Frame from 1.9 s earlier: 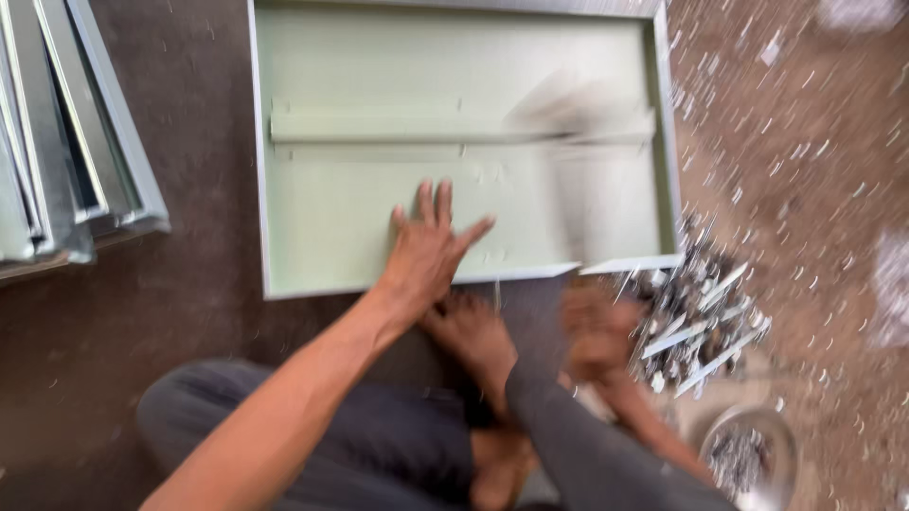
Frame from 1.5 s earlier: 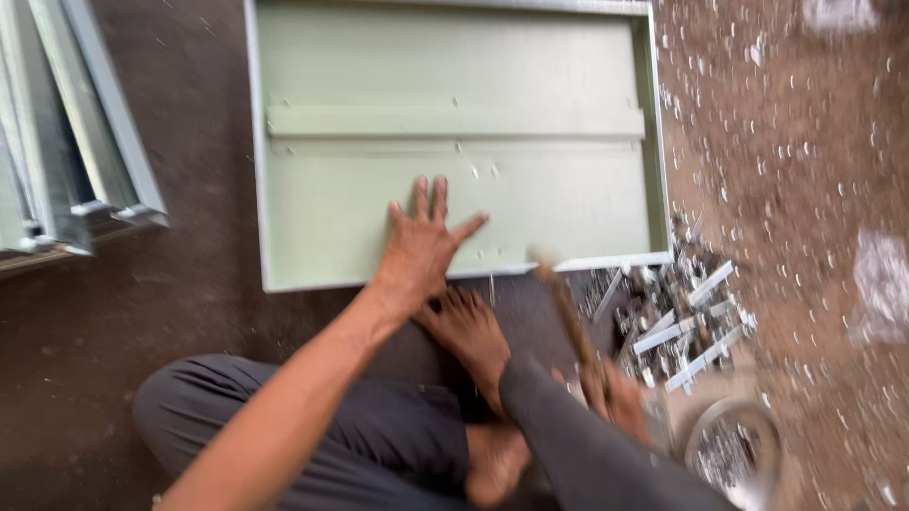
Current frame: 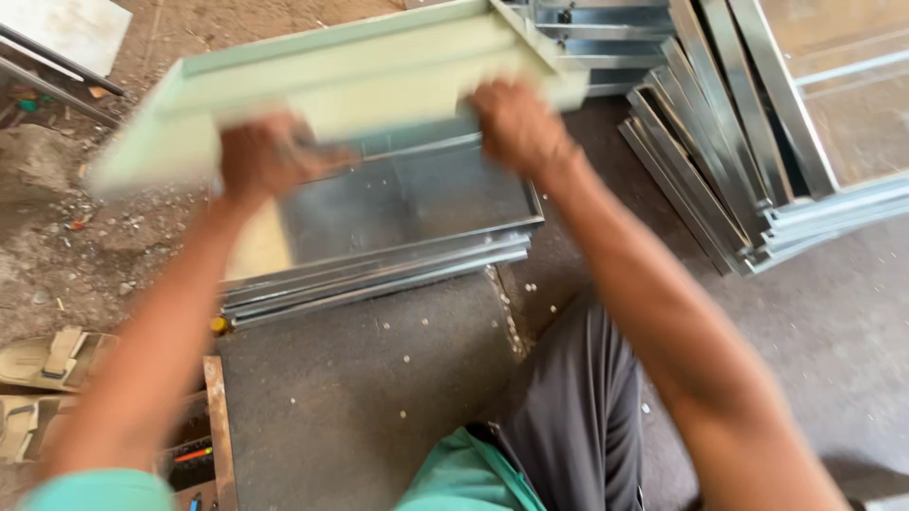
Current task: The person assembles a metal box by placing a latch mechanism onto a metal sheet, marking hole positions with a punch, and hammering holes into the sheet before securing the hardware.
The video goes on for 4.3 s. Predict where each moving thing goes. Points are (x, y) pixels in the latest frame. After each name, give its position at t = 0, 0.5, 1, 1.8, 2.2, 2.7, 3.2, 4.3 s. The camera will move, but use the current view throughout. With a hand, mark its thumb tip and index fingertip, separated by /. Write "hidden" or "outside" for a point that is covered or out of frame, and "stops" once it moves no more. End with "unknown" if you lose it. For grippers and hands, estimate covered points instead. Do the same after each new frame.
pale green metal tray panel: (348, 92) (306, 131) (309, 117) (397, 42) hidden hidden hidden hidden
shiny galvanized sheet panel: hidden hidden hidden outside outside outside outside (840, 372)
rectangular steel anvil block: hidden (812, 379) (812, 379) (812, 379) (812, 379) hidden hidden (832, 451)
left hand: (355, 157)/(305, 145) (335, 226)/(311, 225) (352, 226)/(328, 222) (805, 224)/(802, 231) (754, 294)/(766, 290) (762, 294)/(768, 283) outside (776, 313)/(771, 317)
right hand: (486, 114)/(459, 98) (449, 179)/(441, 171) (458, 188)/(455, 172) outside outside outside outside (733, 447)/(778, 465)

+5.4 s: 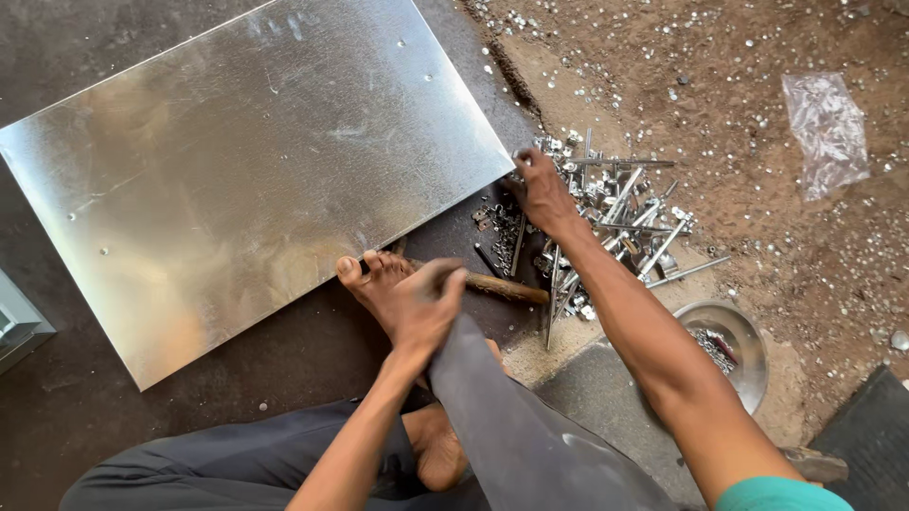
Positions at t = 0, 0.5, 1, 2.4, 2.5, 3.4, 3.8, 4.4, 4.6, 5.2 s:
small wooden-handled hammer: (476, 281) (493, 286) (510, 292) (534, 346) stops
left hand: (460, 272)/(457, 263) (462, 244)/(460, 244) (452, 248)/(454, 240) (551, 292)/(555, 278) (544, 283)/(553, 275) (556, 285)/(551, 258) (565, 293)/(559, 260) (520, 274)/(512, 270) (505, 285)/(505, 274) (515, 276)/(510, 278)
right hand: (508, 187)/(510, 164) (517, 270)/(517, 256) (537, 328)/(546, 312) (583, 291)/(586, 284) (587, 279)/(589, 275) (581, 283)/(575, 270) (579, 283)/(572, 275) (595, 301)/(592, 293) (575, 330)/(577, 311) (582, 321)/(578, 302)

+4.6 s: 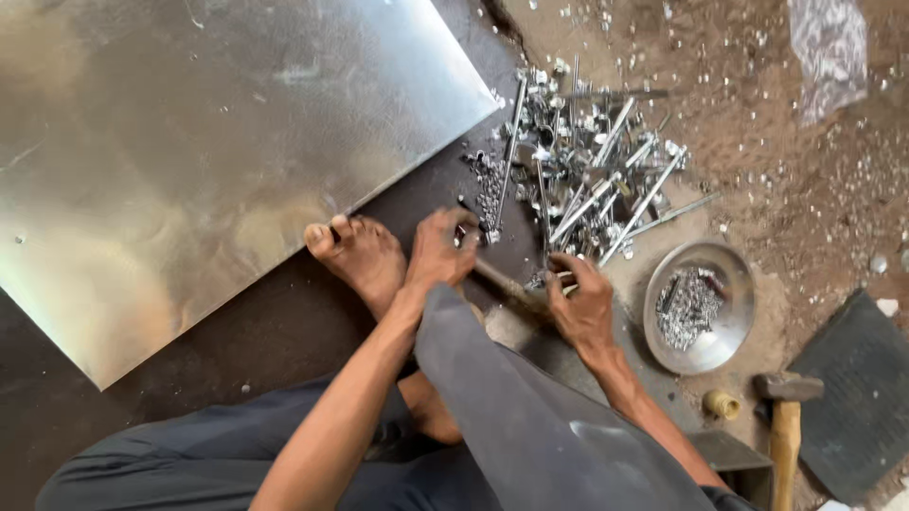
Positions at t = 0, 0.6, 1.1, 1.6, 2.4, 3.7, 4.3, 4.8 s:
small metal latch guide bracket: hidden hidden hidden hidden hidden hidden (277, 176) (176, 177)
left hand: (473, 237)/(472, 225) (483, 226)/(478, 228) (504, 222)/(508, 186) (508, 200)/(500, 182) (491, 222)/(497, 216) (477, 253)/(472, 256) (309, 191)/(288, 175) outside
right hand: (549, 277)/(551, 257) (555, 271)/(551, 251) (607, 296)/(613, 292) (527, 258)/(534, 229) (526, 214)/(549, 184) (579, 189)/(587, 176) (594, 168)/(594, 157) (263, 270)/(266, 253)

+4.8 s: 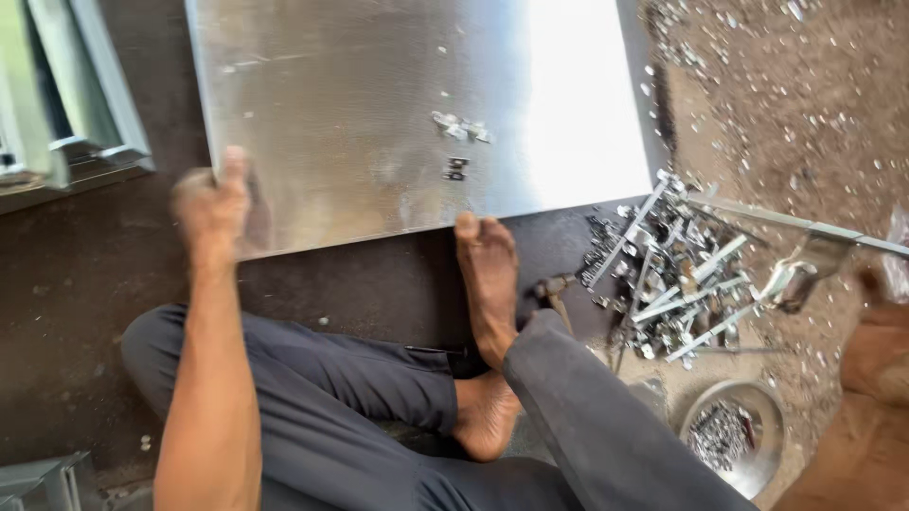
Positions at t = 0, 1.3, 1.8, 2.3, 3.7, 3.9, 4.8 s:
shiny galvanized sheet panel: (426, 92) (458, 120) stops
sliding latch rod with hasp: (812, 244) (595, 194) (514, 251) (527, 210) (469, 189) stops
small metal latch guide bracket: (462, 128) (462, 128) (533, 133) hidden (467, 166) (466, 165) (466, 138)
small metal latch guide bracket: hidden (568, 219) (511, 281) (501, 227) (469, 215) stops
small metal latch staple: (456, 168) (456, 168) (456, 168) (481, 170) hidden hidden hidden
left hand: (238, 134)/(199, 142) (509, 116)/(516, 103) (511, 145)/(528, 140) (489, 147)/(483, 137) (456, 222)/(454, 203) (457, 221)/(454, 204) (459, 135)/(440, 115)
right hand: (458, 222)/(464, 210) (635, 201)/(614, 200) (542, 249)/(540, 271) (560, 231)/(541, 245) (495, 217)/(483, 187) stops

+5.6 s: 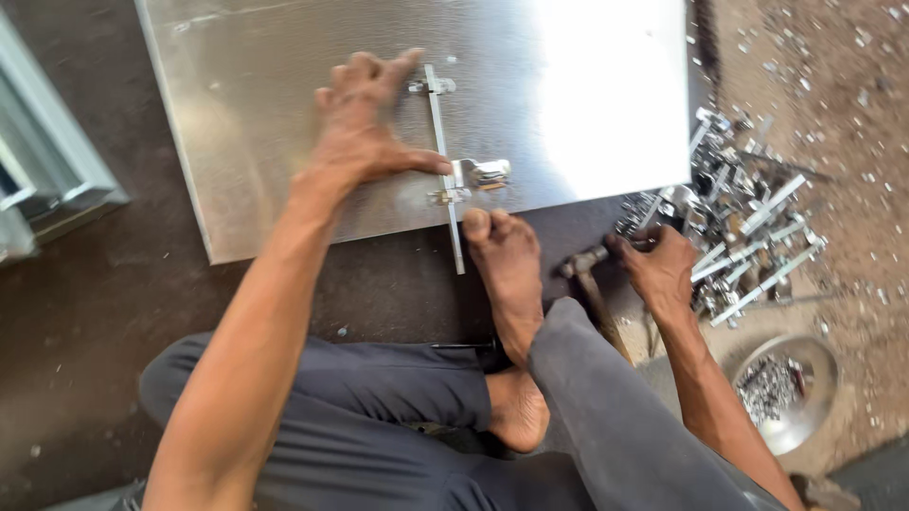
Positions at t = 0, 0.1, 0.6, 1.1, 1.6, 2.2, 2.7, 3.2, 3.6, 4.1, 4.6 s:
sliding latch rod with hasp: (447, 170) (447, 170) (446, 178) (442, 176) (437, 176) (438, 181) (438, 180) (435, 180) (434, 181) (444, 182) (429, 183)
small metal latch guide bracket: (433, 87) (434, 85) (435, 93) (430, 91) (427, 92) (428, 98) (426, 97) (422, 97) (419, 102) (431, 99) (418, 95)
black marker pen: (639, 241) (640, 243) (525, 200) (474, 201) (442, 206) (485, 94) (460, 84) (435, 90) (427, 93) (522, 182) (433, 207)
left hand: (452, 180)/(415, 54) (450, 188)/(421, 55) (450, 193)/(433, 66) (450, 187)/(433, 65) (448, 186)/(429, 65) (450, 195)/(434, 67) (450, 189)/(434, 69) (448, 188)/(434, 73) (448, 189)/(434, 74) (456, 193)/(437, 70) (396, 137)/(405, 133)
right hand: (614, 238)/(637, 245) (615, 245)/(640, 241) (516, 212)/(524, 195) (469, 210)/(465, 191) (439, 216)/(431, 198) (483, 98)/(481, 91) (454, 88)/(453, 79) (430, 97)/(427, 84) (427, 98)/(424, 86) (534, 189)/(518, 187) (447, 231)/(442, 217)

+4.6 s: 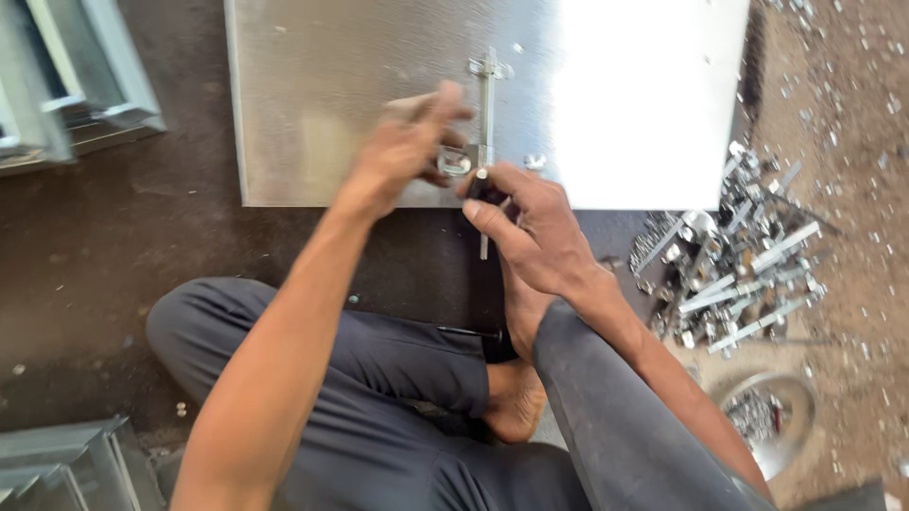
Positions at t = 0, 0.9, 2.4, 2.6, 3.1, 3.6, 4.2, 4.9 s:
shiny galvanized sheet panel: (486, 78) (486, 78) (486, 78) (486, 78) (486, 78) (513, 72) (524, 82) (515, 87)
sliding latch rod with hasp: (484, 156) (483, 155) (483, 158) (437, 193) (404, 250) (411, 253) stops
small metal latch guide bracket: (490, 70) (490, 70) (486, 67) (486, 124) (456, 221) stops
small metal latch staple: (534, 165) (527, 157) (525, 161) (528, 166) (593, 210) stops
black marker pen: (481, 182) (546, 181) hidden hidden hidden hidden (554, 235) (554, 235)
long nail-like steel punch: (470, 332) (470, 332) (470, 332) (470, 332) (470, 332) (470, 332) (470, 332) (466, 300)
left hand: (456, 108)/(457, 108) (523, 184)/(520, 156) (500, 124)/(489, 57) (461, 164)/(480, 111) (448, 252)/(442, 210) (385, 147)/(396, 170) (399, 189)/(408, 202) (443, 305)/(446, 293)
right hand: (493, 207)/(487, 194) (540, 185)/(543, 169) (566, 230)/(576, 220) (526, 180)/(543, 164) (600, 213)/(616, 211) (694, 154)/(686, 173) (663, 189)/(658, 201) (491, 226)/(484, 195)

